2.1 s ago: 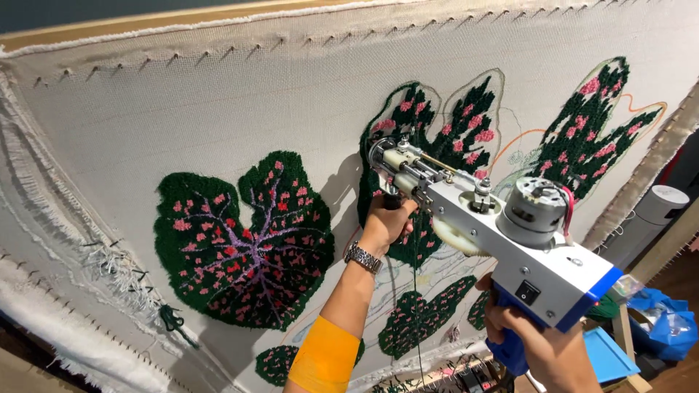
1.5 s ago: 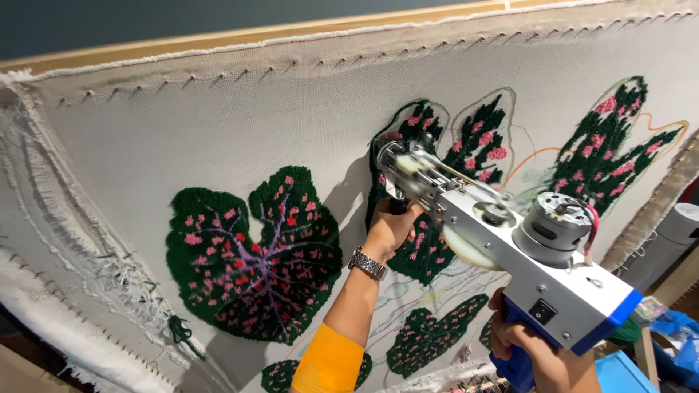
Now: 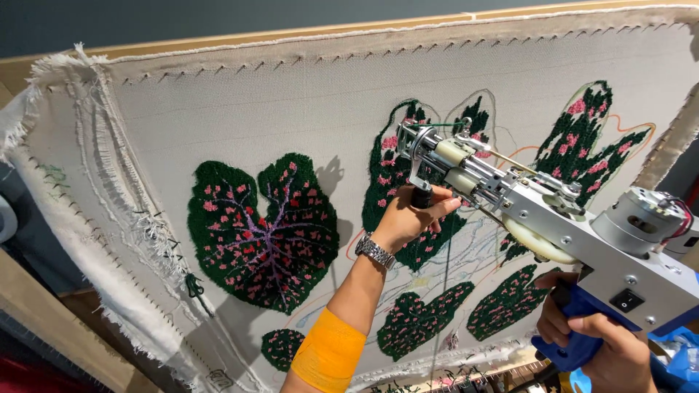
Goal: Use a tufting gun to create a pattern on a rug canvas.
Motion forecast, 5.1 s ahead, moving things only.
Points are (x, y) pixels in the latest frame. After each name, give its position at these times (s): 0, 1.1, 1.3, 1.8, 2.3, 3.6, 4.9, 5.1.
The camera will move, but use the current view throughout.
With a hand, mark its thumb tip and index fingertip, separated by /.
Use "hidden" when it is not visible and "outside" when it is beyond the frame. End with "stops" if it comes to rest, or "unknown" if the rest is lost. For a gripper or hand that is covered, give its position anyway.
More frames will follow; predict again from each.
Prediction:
silver and blue tufting gun: (568, 238) (498, 231) (485, 231) (486, 224) (490, 226) (557, 220) (576, 287) (575, 288)
left hand: (455, 203)/(454, 202) (429, 199)/(431, 209) (422, 198)/(417, 216) (422, 187)/(418, 198) (417, 189)/(413, 199) (458, 198)/(459, 200) (390, 158)/(387, 156) (398, 159)/(387, 155)
right hand: (580, 324)/(541, 283) (496, 293)/(486, 271) (481, 286)/(479, 268) (481, 277)/(476, 264) (485, 278)/(476, 261) (571, 303)/(538, 267) (630, 352)/(587, 311) (645, 355)/(599, 315)

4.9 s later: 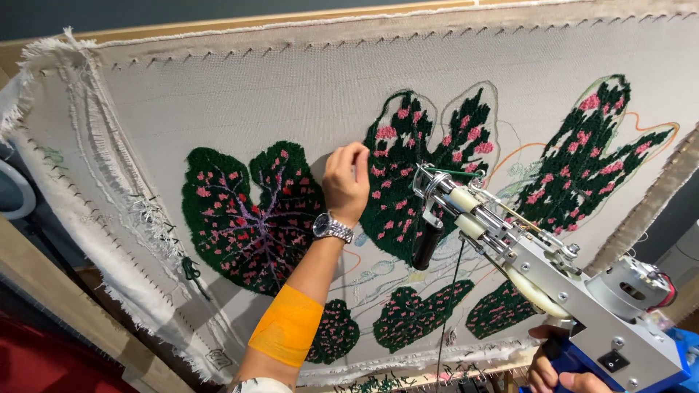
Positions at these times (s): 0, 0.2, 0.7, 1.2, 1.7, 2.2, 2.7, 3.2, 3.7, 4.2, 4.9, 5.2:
silver and blue tufting gun: (561, 293) (562, 294) (561, 304) (559, 306) (558, 316) (564, 342) (586, 368) (594, 369) (540, 348) (537, 346) (549, 252) (535, 243)
left hand: (365, 151)/(363, 150) (371, 153)/(362, 149) (365, 161)/(359, 159) (371, 164)/(365, 160) (381, 226)/(379, 244) (445, 301)/(442, 302) (462, 329)/(462, 330) (465, 318)/(466, 322) (428, 311)/(427, 315) (427, 298)/(425, 299) (435, 220)/(434, 210) (426, 214)/(427, 208)
right hand: (611, 363)/(570, 318) (627, 368)/(585, 323) outside/(604, 359) outside/(599, 349) outside/(539, 354) outside/(548, 388) outside outside outside/(544, 386) outside/(544, 381) (546, 309)/(542, 299) (529, 296)/(527, 290)

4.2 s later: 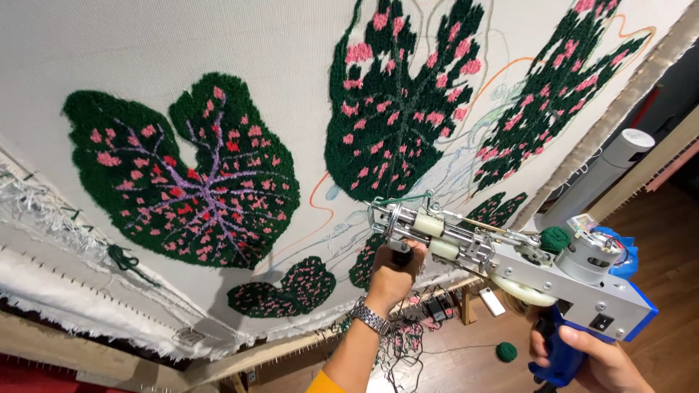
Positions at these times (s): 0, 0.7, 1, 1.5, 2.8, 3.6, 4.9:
silver and blue tufting gun: (542, 279) (582, 185) (568, 177) (532, 159) (503, 156) (570, 181) (486, 165)
left hand: (423, 250)/(421, 251) (437, 162)/(430, 151) (427, 156)/(422, 149) (412, 142)/(409, 136) (402, 118)/(388, 135) (430, 155)/(431, 159) (399, 135)/(398, 146)
right hand: (565, 329)/(543, 309) (587, 251)/(570, 237) (572, 240)/(556, 231) (535, 229)/(527, 228) (488, 220)/(474, 209) (577, 257)/(549, 232) (467, 229)/(459, 218)

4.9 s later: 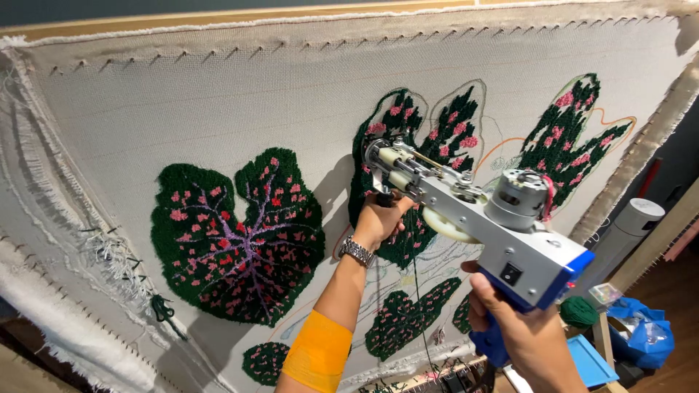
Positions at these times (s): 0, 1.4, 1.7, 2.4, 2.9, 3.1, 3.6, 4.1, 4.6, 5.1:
silver and blue tufting gun: (488, 227) (562, 235) (574, 236) (535, 219) (493, 212) (495, 210) (539, 220) (560, 229) (543, 217) (501, 210)
left hand: (412, 199)/(411, 208) (447, 204)/(452, 208) (455, 210)/(456, 214) (438, 204)/(440, 211) (416, 180)/(419, 195) (414, 181)/(417, 189) (429, 200)/(436, 203) (446, 210)/(451, 217) (442, 203)/(445, 212) (425, 180)/(424, 190)
right hand: (475, 280)/(467, 271) (566, 302)/(543, 286) (579, 304)/(551, 289) (540, 280)/(517, 271) (479, 267)/(479, 262) (480, 263)/(470, 266) (543, 289)/(522, 278) (565, 303)/(540, 287) (546, 287)/(527, 274) (493, 272)/(486, 259)

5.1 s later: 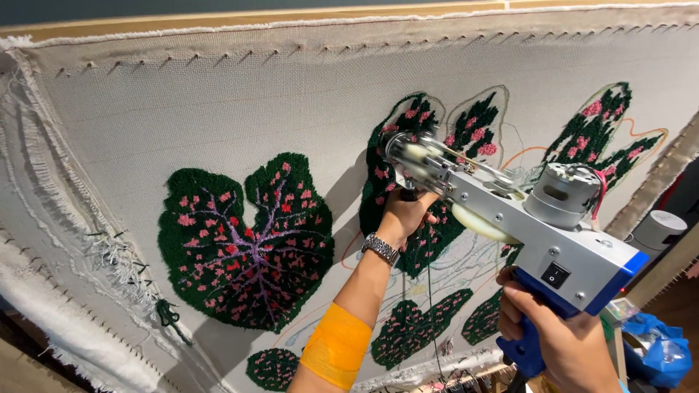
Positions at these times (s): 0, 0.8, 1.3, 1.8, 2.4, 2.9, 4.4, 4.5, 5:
silver and blue tufting gun: (522, 227) (503, 220) (508, 223) (603, 247) (651, 248) (650, 266) (589, 274) (590, 271) (587, 258)
left hand: (440, 191)/(438, 201) (435, 184)/(436, 193) (434, 187)/(437, 189) (480, 219)/(486, 220) (390, 158)/(378, 147) (405, 160)/(391, 148) (466, 244)/(462, 237) (468, 242)/(464, 241) (469, 230)/(466, 234)
right hand: (514, 294)/(505, 278) (554, 277)/(547, 249) (555, 281)/(541, 251) (670, 310)/(682, 315) (658, 329)/(633, 303) (658, 351)/(634, 322) (603, 345)/(573, 318) (603, 343)/(574, 315) (596, 328)/(566, 301)

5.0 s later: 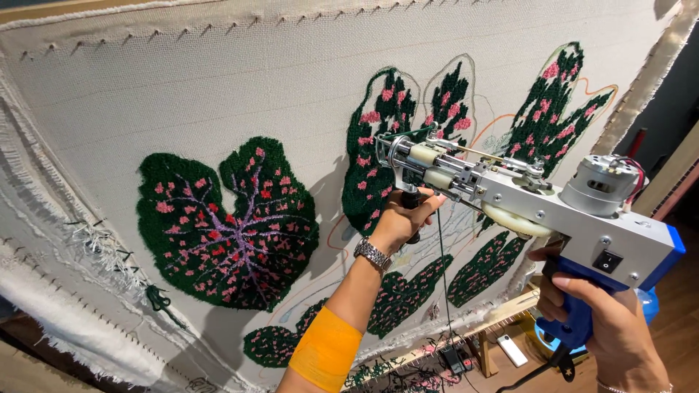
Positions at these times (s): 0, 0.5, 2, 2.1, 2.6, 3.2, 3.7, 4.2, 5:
silver and blue tufting gun: (549, 216) (547, 212) (491, 197) (500, 199) (571, 211) (546, 211) (495, 207) (485, 202) (564, 217)
left hand: (442, 201)/(439, 205) (440, 198)/(440, 200) (404, 160)/(403, 168) (409, 164)/(407, 172) (450, 189)/(450, 198) (445, 201)/(439, 207) (415, 177)/(412, 186) (408, 163)/(405, 177) (450, 193)/(448, 194)
right hand: (558, 279)/(533, 258) (556, 274)/(531, 255) (485, 248)/(478, 236) (492, 252)/(482, 236) (577, 283)/(552, 258) (555, 276)/(536, 256) (495, 260)/(484, 243) (480, 257)/(477, 240) (570, 286)/(544, 262)

